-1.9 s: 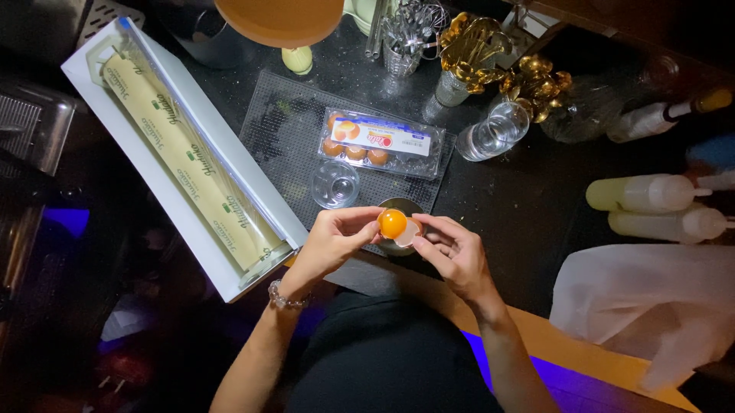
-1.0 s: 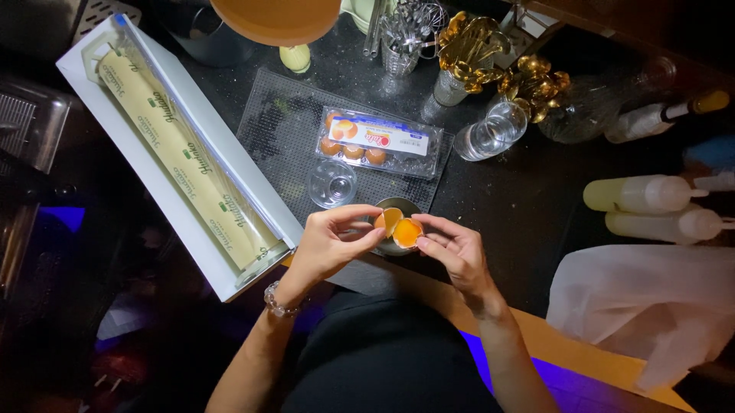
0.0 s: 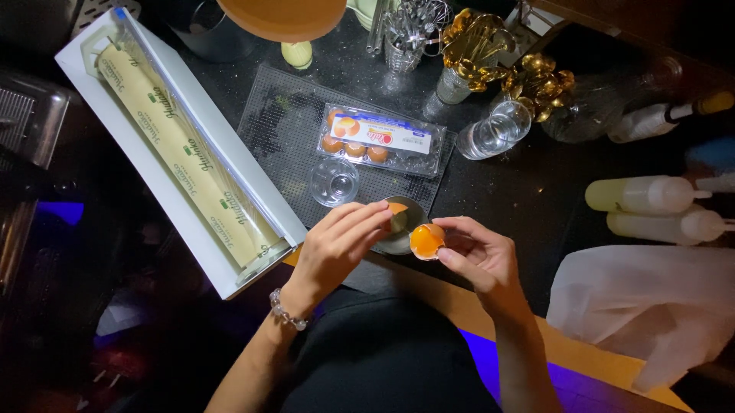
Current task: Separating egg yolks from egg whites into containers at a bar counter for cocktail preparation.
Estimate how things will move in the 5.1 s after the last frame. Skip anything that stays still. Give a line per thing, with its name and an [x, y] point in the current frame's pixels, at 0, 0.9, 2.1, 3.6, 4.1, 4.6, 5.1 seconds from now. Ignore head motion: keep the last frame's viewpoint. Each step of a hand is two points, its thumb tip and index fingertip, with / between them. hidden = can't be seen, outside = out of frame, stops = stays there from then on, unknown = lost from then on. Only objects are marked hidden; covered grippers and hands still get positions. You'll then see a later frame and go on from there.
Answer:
brown eggshell half: [395, 210] [393, 213] [389, 225] [378, 214] [386, 224] [388, 222] [392, 225]
brown eggshell half: [427, 241] [421, 239] [429, 239] [412, 232] [433, 233] [422, 234] [411, 229]
left hand: [378, 231]/[386, 209] [373, 238]/[384, 215] [374, 236]/[377, 213] [372, 235]/[365, 209] [379, 243]/[376, 220] [376, 235]/[378, 214] [380, 236]/[374, 203]
right hand: [442, 254]/[434, 225] [435, 251]/[430, 223] [438, 247]/[437, 225] [429, 242]/[420, 220] [453, 243]/[447, 218] [442, 244]/[435, 220] [414, 247]/[422, 223]

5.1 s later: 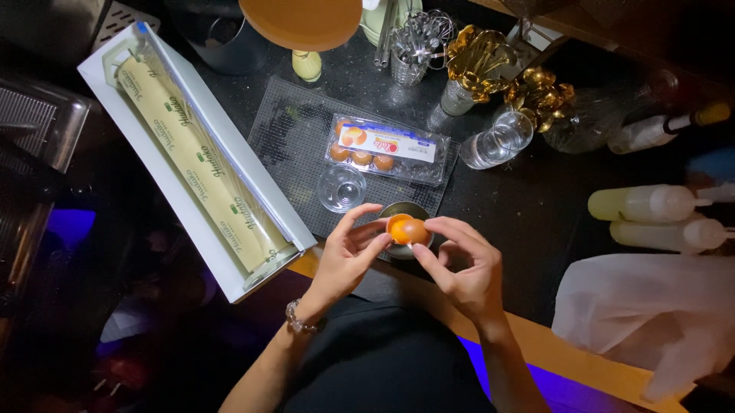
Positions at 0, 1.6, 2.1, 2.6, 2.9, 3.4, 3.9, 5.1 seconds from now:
brown eggshell half: [397, 228] [408, 222] [381, 216] [411, 225] [402, 226] [405, 227] hidden [402, 229]
brown eggshell half: [416, 232] [413, 221] [382, 218] [412, 226] [403, 227] [405, 227] hidden [402, 229]
left hand: [386, 239]/[379, 207] [391, 235]/[384, 209] [355, 221]/[351, 196] unknown
right hand: [419, 249]/[427, 226] [428, 234]/[427, 216] [412, 235]/[414, 223] [422, 243]/[422, 228] [428, 254]/[431, 240] [420, 266]/[451, 230] [315, 217]/[316, 151] [325, 263]/[321, 223]

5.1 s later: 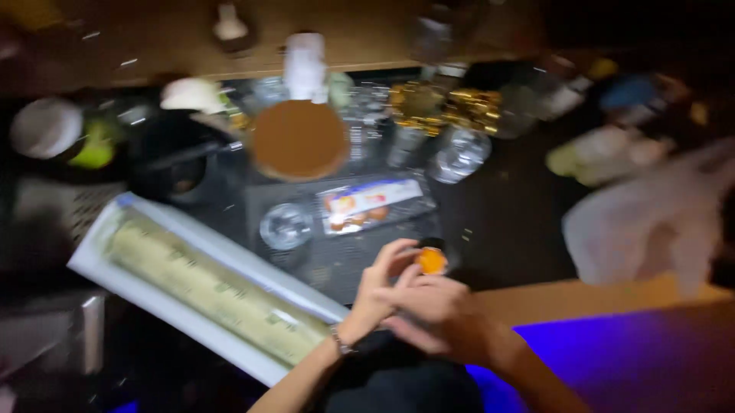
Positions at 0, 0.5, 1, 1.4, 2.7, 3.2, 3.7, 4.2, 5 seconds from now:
brown eggshell half: [431, 262] [426, 258] [422, 254] [423, 254] [428, 257] [410, 267] [425, 257] [432, 261] [533, 282]
brown eggshell half: [431, 262] [426, 258] [422, 254] [423, 254] [428, 257] [410, 267] [425, 257] [432, 261] [533, 282]
steel shaker tin: hidden hidden hidden hidden hidden outside [522, 198] [496, 246] [493, 248]
left hand: [417, 268]/[413, 241] [414, 267]/[405, 240] [409, 263]/[402, 240] [412, 264]/[401, 230] [414, 267]/[387, 232] [398, 277]/[374, 255] [412, 268]/[396, 238] [418, 270]/[405, 239] [518, 292]/[515, 257]
right hand: [396, 323]/[377, 292] [478, 368]/[493, 341] [464, 367]/[483, 351] [459, 376]/[464, 358] [630, 80]/[637, 82] [641, 7]/outside [488, 210]/[523, 191] [479, 268]/[512, 248] [530, 299]/[548, 270]

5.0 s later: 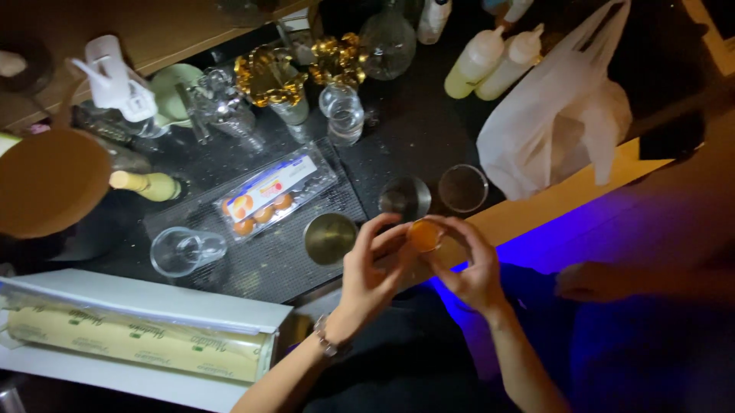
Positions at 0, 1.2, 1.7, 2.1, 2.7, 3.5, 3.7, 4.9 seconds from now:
brown eggshell half: [424, 235] [472, 176] [479, 184] [447, 173] [308, 171] hidden hidden [297, 186]
brown eggshell half: [424, 235] [472, 176] [478, 183] [448, 170] [307, 172] hidden hidden [297, 186]
clear plastic egg carton: [276, 192] [276, 192] [276, 192] [288, 184] [267, 180] [263, 177] [258, 180] [271, 184]
brown egg: hidden hidden hidden hidden hidden [280, 172] [281, 173] [339, 220]
left hand: [408, 252]/[396, 217] [463, 230]/[451, 221] [293, 242]/[278, 234] [278, 206]/[273, 154] [237, 171]/[218, 142] [239, 175]/[238, 156] [246, 181]/[245, 167] [262, 174]/[250, 164]
right hand: [429, 253]/[438, 217] [473, 185]/[479, 177] [484, 197]/[486, 178] [461, 183]/[456, 168] [320, 184]/[317, 167] [289, 181]/[276, 162] [293, 182]/[282, 164] [338, 229]/[329, 210]

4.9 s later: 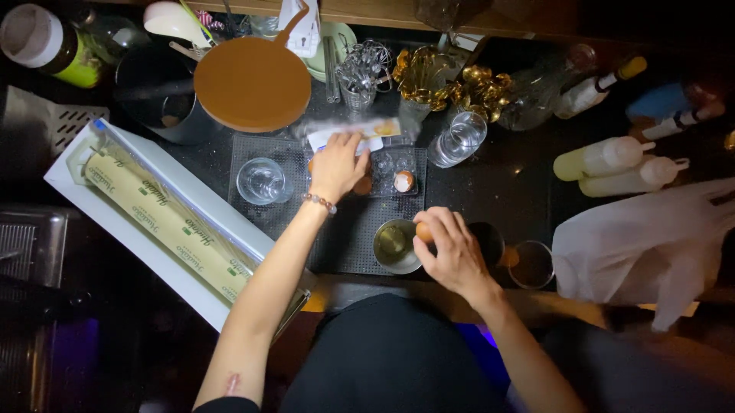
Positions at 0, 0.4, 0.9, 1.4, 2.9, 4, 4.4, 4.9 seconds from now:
brown egg: [425, 231] [421, 236] [420, 233] [407, 235] [403, 242] [402, 248] [403, 249] [390, 248]
left hand: [365, 152]/[359, 137] [393, 234]/[391, 202] [412, 274]/[386, 207] [396, 236]/[398, 228] [400, 252]/[397, 226] [396, 254]/[394, 235] [386, 254]/[388, 235] [379, 249]/[384, 234]
right hand: [419, 238]/[422, 218] [415, 244]/[415, 223] [411, 240]/[411, 219] [423, 229]/[399, 223] [406, 253]/[402, 225] [408, 259]/[406, 230] [420, 259]/[417, 234] [417, 259]/[422, 234]

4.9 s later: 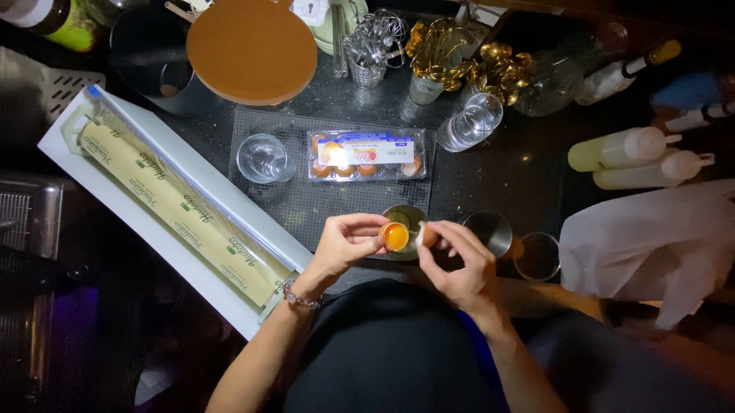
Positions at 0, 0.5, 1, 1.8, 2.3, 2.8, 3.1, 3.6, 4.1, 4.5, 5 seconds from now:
left hand: [384, 238]/[389, 222] [391, 243]/[392, 226] [400, 250]/[394, 223] [397, 249]/[391, 224] [385, 244]/[383, 218] [391, 244]/[385, 219] [392, 242]/[385, 218] [399, 254]/[393, 228] [392, 251]/[388, 222] [398, 252]/[392, 219] [399, 248]/[387, 212]
right hand: [423, 250]/[430, 225] [421, 250]/[421, 227] [426, 254]/[424, 230] [432, 255]/[426, 232] [438, 256]/[430, 232] [446, 255]/[443, 229] [443, 253]/[439, 227] [438, 251]/[434, 226] [436, 253]/[431, 227] [433, 254]/[429, 229] [425, 253]/[428, 228]

